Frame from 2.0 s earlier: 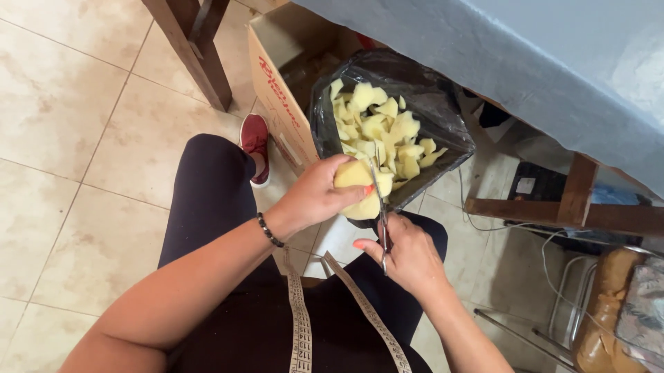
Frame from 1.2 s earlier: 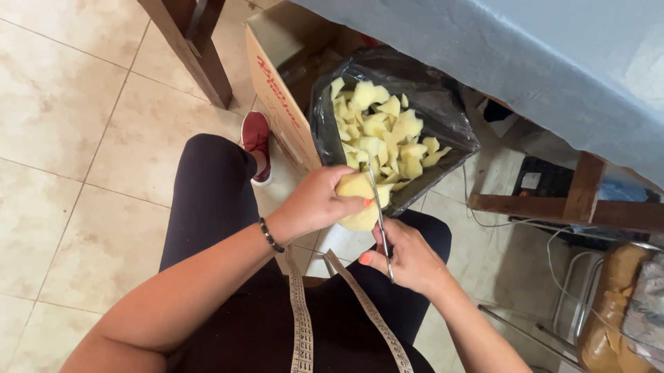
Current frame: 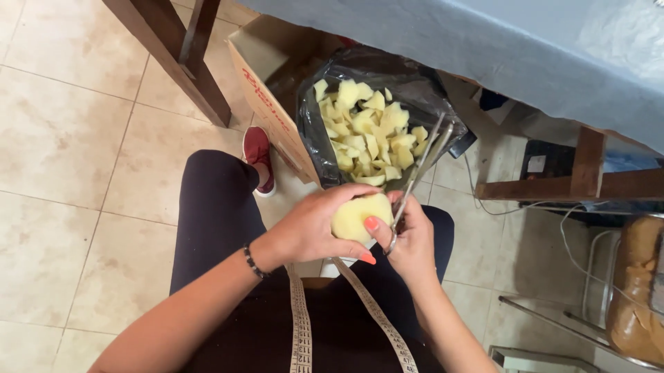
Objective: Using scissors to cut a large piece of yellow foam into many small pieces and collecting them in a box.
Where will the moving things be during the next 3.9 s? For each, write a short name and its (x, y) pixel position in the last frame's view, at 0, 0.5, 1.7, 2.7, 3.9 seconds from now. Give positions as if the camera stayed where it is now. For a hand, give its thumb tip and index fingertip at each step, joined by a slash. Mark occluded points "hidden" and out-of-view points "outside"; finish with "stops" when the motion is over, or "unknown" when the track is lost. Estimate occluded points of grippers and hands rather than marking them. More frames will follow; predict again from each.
large yellow foam chunk: (361, 217) (337, 189) (343, 180) (353, 176) (240, 204)
metal scissors: (413, 184) (385, 223) (379, 201) (388, 202) (486, 305)
left hand: (372, 257)/(375, 186) (344, 191)/(340, 171) (352, 182)/(347, 164) (372, 179)/(367, 160) (253, 199)/(232, 181)
right hand: (369, 220)/(387, 204) (362, 273)/(385, 235) (366, 237)/(383, 240) (375, 239)/(396, 238) (511, 351)/(455, 328)

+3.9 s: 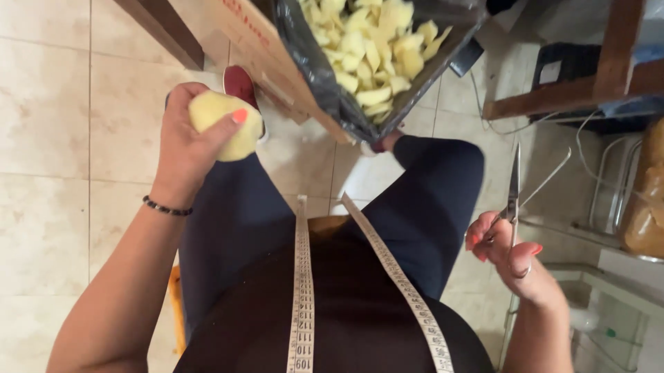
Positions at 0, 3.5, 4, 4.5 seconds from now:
large yellow foam chunk: (225, 125) hidden (253, 103) (263, 107)
metal scissors: (513, 209) (393, 92) (473, 79) (448, 100)
small yellow foam scrap: hidden (397, 72) (500, 29) (431, 23)
right hand: (544, 249)/(477, 238) (389, 106)/(388, 109) (459, 98)/(468, 87) (445, 145)/(459, 116)

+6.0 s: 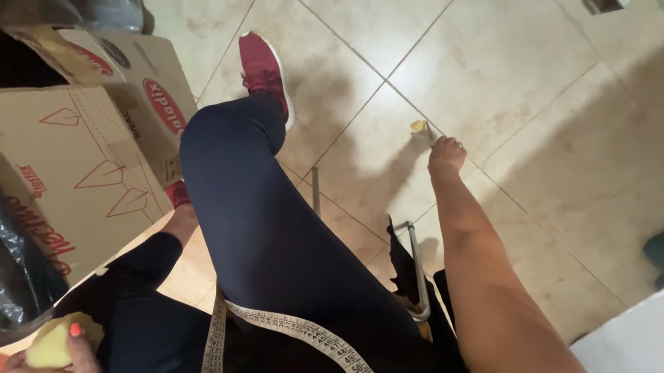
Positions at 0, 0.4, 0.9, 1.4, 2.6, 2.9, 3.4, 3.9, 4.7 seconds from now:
large yellow foam chunk: (62, 342) (57, 344) (86, 343) outside outside outside outside outside outside
metal scissors: (434, 141) (427, 137) (270, 155) outside outside outside outside (8, 292) (20, 291)
small yellow foam scrap: (418, 126) (412, 114) (202, 68) hidden hidden hidden hidden hidden hidden
left hand: (73, 324)/(30, 350) (72, 326)/(32, 353) (96, 341)/(71, 348) outside outside outside outside outside outside
right hand: (434, 158)/(444, 143) (427, 155)/(437, 149) (296, 205)/(292, 179) outside/(67, 324) (61, 321)/(49, 287) (53, 335)/(53, 304) (64, 336)/(62, 281) (68, 331)/(62, 287) (90, 341)/(65, 278)

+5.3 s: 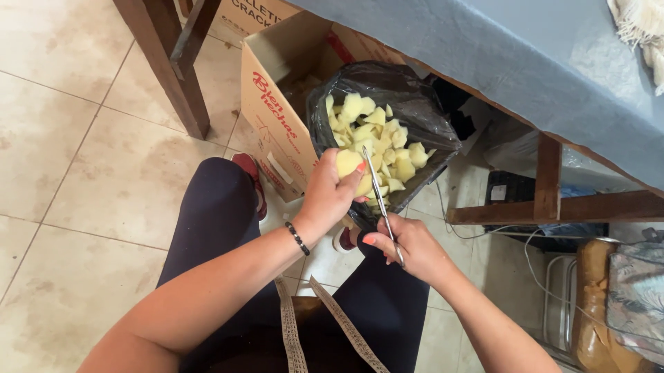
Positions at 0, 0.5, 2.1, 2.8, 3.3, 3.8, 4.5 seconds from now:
large yellow foam chunk: (353, 171) (354, 170) hidden hidden (350, 162) (357, 151) (367, 146)
metal scissors: (382, 206) (424, 206) (343, 212) (345, 207) (390, 201) (442, 228) (412, 198)
small yellow foam scrap: hidden hidden (339, 201) (341, 196) (396, 173) (447, 155) hidden
left hand: (360, 166)/(352, 157) (365, 170)/(348, 144) unknown
right hand: (367, 238)/(385, 244) (414, 240)/(409, 233) (344, 217)/(344, 223) (348, 216)/(342, 219) (383, 213)/(385, 212) (442, 269)/(442, 247) (395, 236)/(391, 231)

